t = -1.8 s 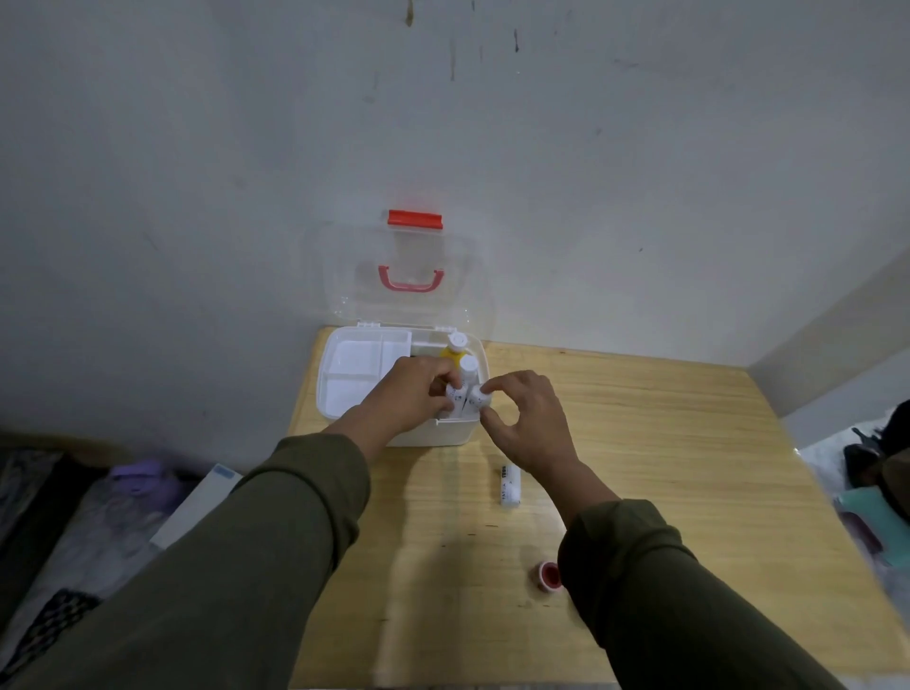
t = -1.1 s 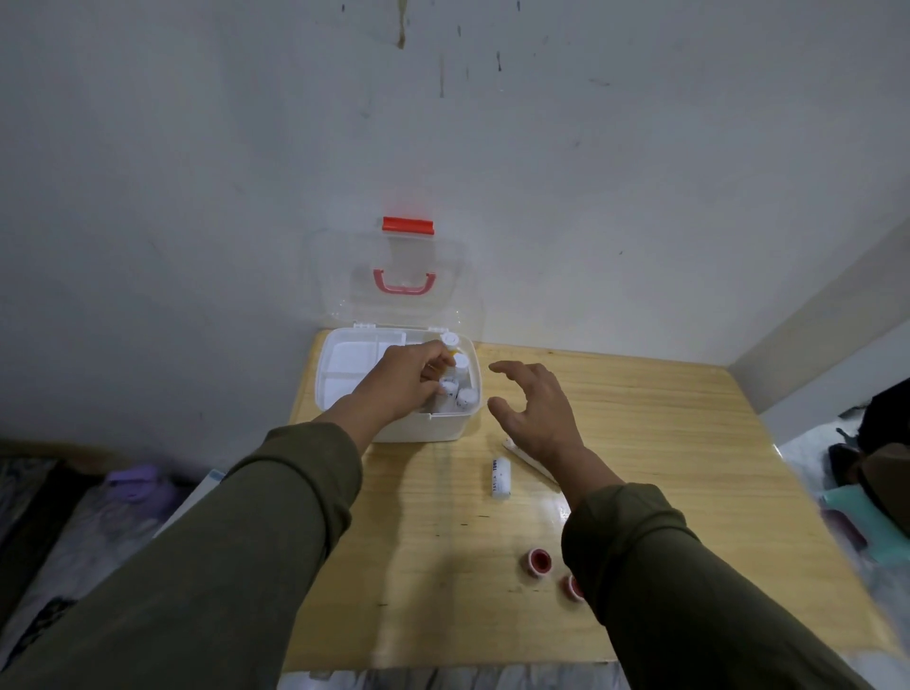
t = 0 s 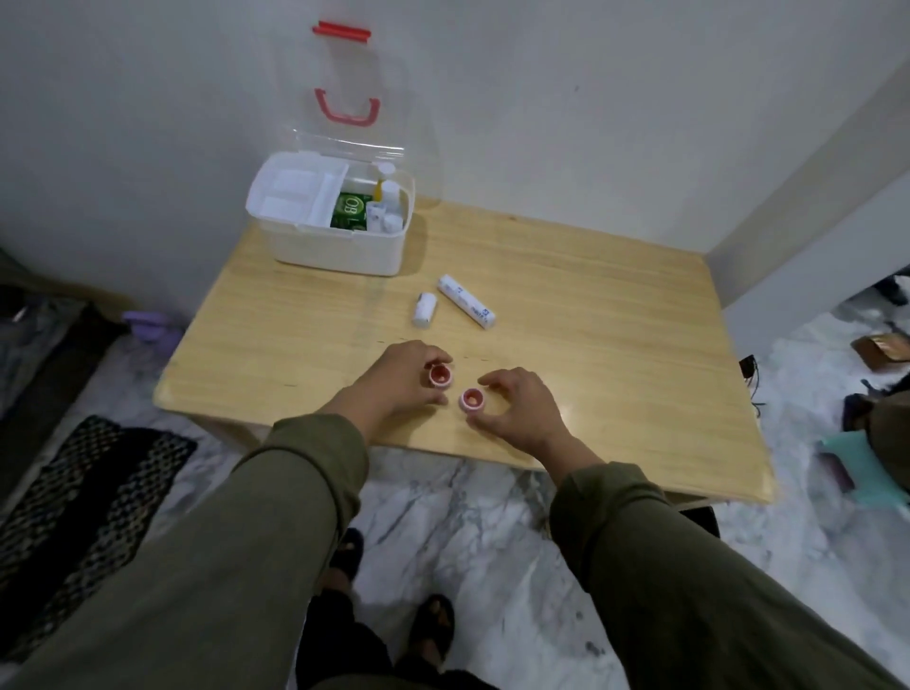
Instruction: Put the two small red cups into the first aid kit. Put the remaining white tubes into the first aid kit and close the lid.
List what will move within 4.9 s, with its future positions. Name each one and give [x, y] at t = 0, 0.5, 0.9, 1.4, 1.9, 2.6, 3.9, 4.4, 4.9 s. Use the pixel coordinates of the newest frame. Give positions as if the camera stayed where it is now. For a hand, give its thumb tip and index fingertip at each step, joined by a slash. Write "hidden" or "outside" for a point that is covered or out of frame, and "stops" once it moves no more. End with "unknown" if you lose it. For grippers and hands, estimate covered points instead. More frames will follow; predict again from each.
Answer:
small red cup with white rim: [439, 374] [422, 358] [339, 234] [276, 149] [285, 168] stops
small red cup with white rim: [472, 400] [469, 366] [402, 244] [311, 163] [301, 178] stops
short white tube: [425, 309] [425, 309] [425, 309] [425, 309] [425, 309] [425, 309] [425, 309] [425, 307] [403, 259]
long white tube: [466, 300] [466, 300] [466, 300] [466, 300] [466, 300] [466, 300] [466, 300] [464, 302] [464, 253]
left hand: [450, 399]/[448, 355] [433, 370]/[429, 343] [348, 247]/[346, 221] [278, 155]/[283, 134] [284, 175]/[292, 140] [283, 176]/[293, 143] [399, 234]/[377, 219] [436, 307]/[414, 303] [408, 267]/[393, 255]
right hand: [468, 416]/[479, 383] [461, 376]/[470, 360] [394, 255]/[407, 239] [297, 161]/[319, 157] [292, 179]/[313, 169] [295, 179]/[310, 171] [444, 271]/[451, 249] [458, 306]/[469, 295] [464, 258]/[476, 260]

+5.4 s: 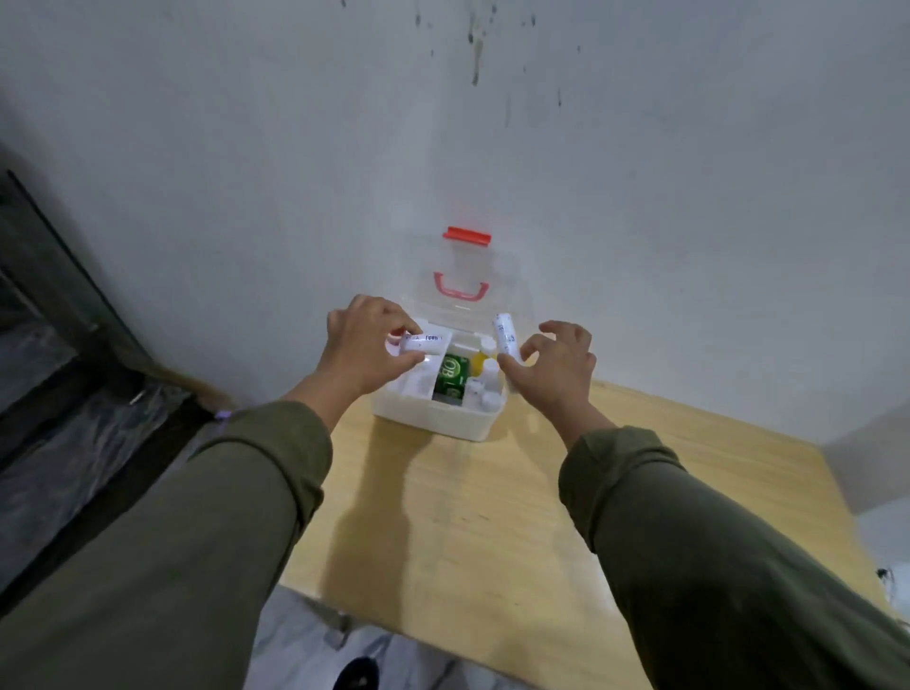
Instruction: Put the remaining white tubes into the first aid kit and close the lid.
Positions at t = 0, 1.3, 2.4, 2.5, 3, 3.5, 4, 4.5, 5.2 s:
short white tube: [422, 343] [380, 368] [381, 371] [381, 371] hidden hidden hidden hidden hidden
long white tube: [508, 340] [418, 361] stops
clear kit lid with red handle and latch: [461, 282] [461, 282] [459, 283] [456, 291] [441, 350] [439, 359] [438, 361] [440, 362] [447, 352]
left hand: [425, 351]/[418, 331] [384, 368]/[386, 356] [377, 229]/[403, 257] [377, 244]/[401, 275] [394, 356]/[372, 331] [390, 381]/[398, 334] [391, 374]/[395, 333] [392, 373]/[395, 334] [400, 360]/[403, 323]
right hand: [500, 353]/[519, 358] [422, 342]/[441, 361] [540, 272]/[535, 276] [529, 289]/[529, 289] [460, 375]/[492, 349] [441, 372]/[460, 364] [419, 399]/[452, 371] [426, 403]/[451, 351] [436, 392]/[456, 343]

